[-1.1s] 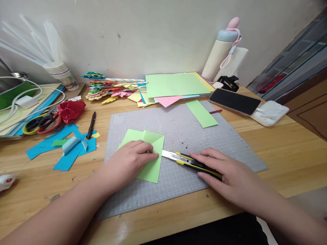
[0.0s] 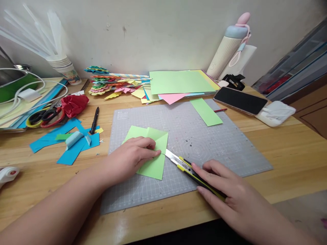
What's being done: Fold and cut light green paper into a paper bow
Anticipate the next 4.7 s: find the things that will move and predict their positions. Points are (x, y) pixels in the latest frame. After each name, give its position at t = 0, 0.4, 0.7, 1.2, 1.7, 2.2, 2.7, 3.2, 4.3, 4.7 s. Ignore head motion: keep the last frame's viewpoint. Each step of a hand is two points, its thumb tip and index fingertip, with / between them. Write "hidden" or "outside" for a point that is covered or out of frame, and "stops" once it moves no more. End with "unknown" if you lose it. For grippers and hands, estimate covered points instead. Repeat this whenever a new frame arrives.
yellow and black utility knife: (197, 176) (197, 177) (198, 167) (193, 145) (191, 147) (187, 150) (184, 154) (185, 160) (183, 153) (183, 156)
left hand: (156, 155)/(163, 158) (150, 163)/(155, 150) (144, 177)/(142, 153) (149, 157)/(153, 153) (149, 159)/(154, 155) (148, 158)/(150, 156) (148, 158)/(147, 157) (147, 157)/(145, 160) stops
right hand: (205, 187)/(190, 168) (204, 187)/(189, 167) (204, 175)/(191, 157) (203, 150)/(190, 140) (201, 152)/(187, 142) (198, 156)/(185, 145) (195, 161)/(182, 152) (193, 168)/(179, 158) (196, 158)/(181, 149) (195, 163)/(179, 153)

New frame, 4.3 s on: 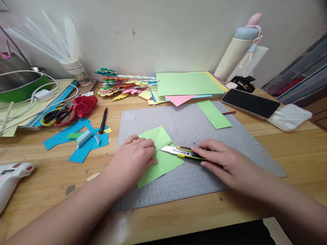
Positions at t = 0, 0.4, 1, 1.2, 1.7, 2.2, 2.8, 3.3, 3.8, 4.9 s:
yellow and black utility knife: (191, 154) (192, 158) (191, 160) (192, 169) (198, 173) (214, 174) (208, 187) (205, 190) (200, 182) (191, 168)
left hand: (155, 158)/(152, 161) (155, 157)/(152, 161) (155, 158)/(152, 161) (154, 158)/(152, 160) (155, 159)/(153, 159) (161, 177)/(156, 167) (162, 176)/(158, 167) (158, 157)/(157, 153) (159, 158)/(158, 154) (155, 150)/(158, 153)
right hand: (205, 160)/(189, 150) (204, 166)/(187, 154) (204, 169)/(189, 159) (203, 179)/(188, 164) (210, 186)/(195, 163) (221, 185)/(212, 168) (238, 198)/(211, 194) (227, 203)/(204, 197) (218, 193)/(199, 189) (208, 174)/(194, 174)

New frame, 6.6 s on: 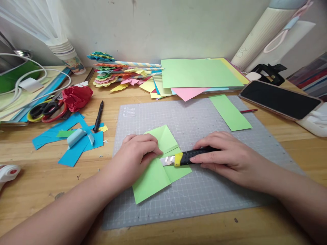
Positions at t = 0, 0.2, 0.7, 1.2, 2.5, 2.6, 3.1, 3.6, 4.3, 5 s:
folded light green paper: (159, 161) (160, 161) (160, 161) (159, 161) (160, 160) (160, 160) (160, 160) (157, 159) (172, 168) (165, 156)
yellow and black utility knife: (192, 157) (194, 154) (192, 154) (191, 154) (202, 162) (203, 162) (245, 131) (229, 107) (237, 130) (238, 130)
left hand: (158, 153)/(162, 157) (158, 153)/(162, 157) (158, 152)/(162, 158) (158, 152)/(162, 157) (157, 155)/(161, 158) (156, 155)/(161, 158) (159, 153)/(157, 156) (140, 173)/(141, 153) (160, 200)/(170, 176) (154, 143)/(147, 146)
right hand: (207, 160)/(193, 161) (206, 158)/(192, 159) (205, 157)/(192, 158) (205, 156)/(192, 158) (220, 165)/(204, 166) (222, 166)/(206, 166) (255, 121)/(233, 129) (229, 101)/(228, 112) (234, 125)/(236, 125) (195, 179)/(177, 166)

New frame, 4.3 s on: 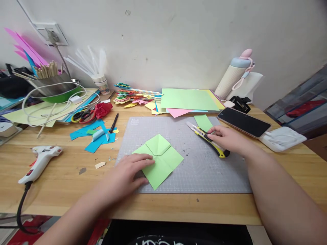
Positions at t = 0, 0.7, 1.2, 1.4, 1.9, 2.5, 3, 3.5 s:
folded light green paper: (157, 159) (154, 150) (156, 148) (159, 147) (162, 147) (164, 149) stops
left hand: (147, 178)/(155, 163) (148, 142)/(144, 144) (149, 151)/(148, 154) (155, 167)/(151, 165) (156, 165)/(155, 169) (157, 167)/(157, 167) (149, 167)/(149, 174) (152, 167)/(151, 170)
right hand: (206, 136)/(209, 136) (169, 163)/(160, 156) (160, 167)/(155, 153) (166, 163)/(160, 152) (167, 162)/(161, 157) (167, 160)/(162, 160) (165, 166)/(164, 170) (163, 160)/(165, 166)

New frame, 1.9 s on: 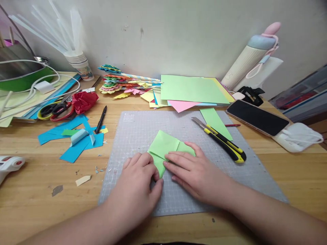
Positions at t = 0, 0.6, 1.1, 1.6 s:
folded light green paper: (166, 153) (168, 155) (170, 159) (168, 156)
left hand: (160, 177)/(158, 183) (160, 180)/(160, 180) (151, 181)/(151, 189) (154, 180)/(152, 184)
right hand: (174, 175)/(165, 166) (174, 172)/(168, 170) (173, 181)/(170, 184) (169, 172)/(172, 180)

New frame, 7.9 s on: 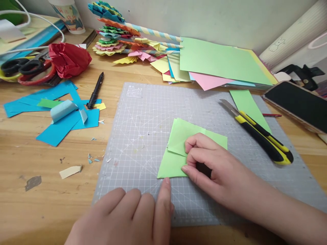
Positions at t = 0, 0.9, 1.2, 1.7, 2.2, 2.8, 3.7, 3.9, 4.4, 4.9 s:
folded light green paper: (183, 149) (183, 148) (183, 148) (189, 148) (190, 148) (190, 148) (191, 147) (191, 147) (191, 147) (194, 149)
right hand: (190, 165)/(195, 174) (188, 163)/(196, 173) (188, 164)/(198, 174) (188, 165)/(197, 175) (194, 163)/(197, 169) (192, 165)/(198, 176) (194, 163)/(205, 173) (195, 162)/(204, 173) (204, 173)/(193, 175) (180, 211)/(167, 180)

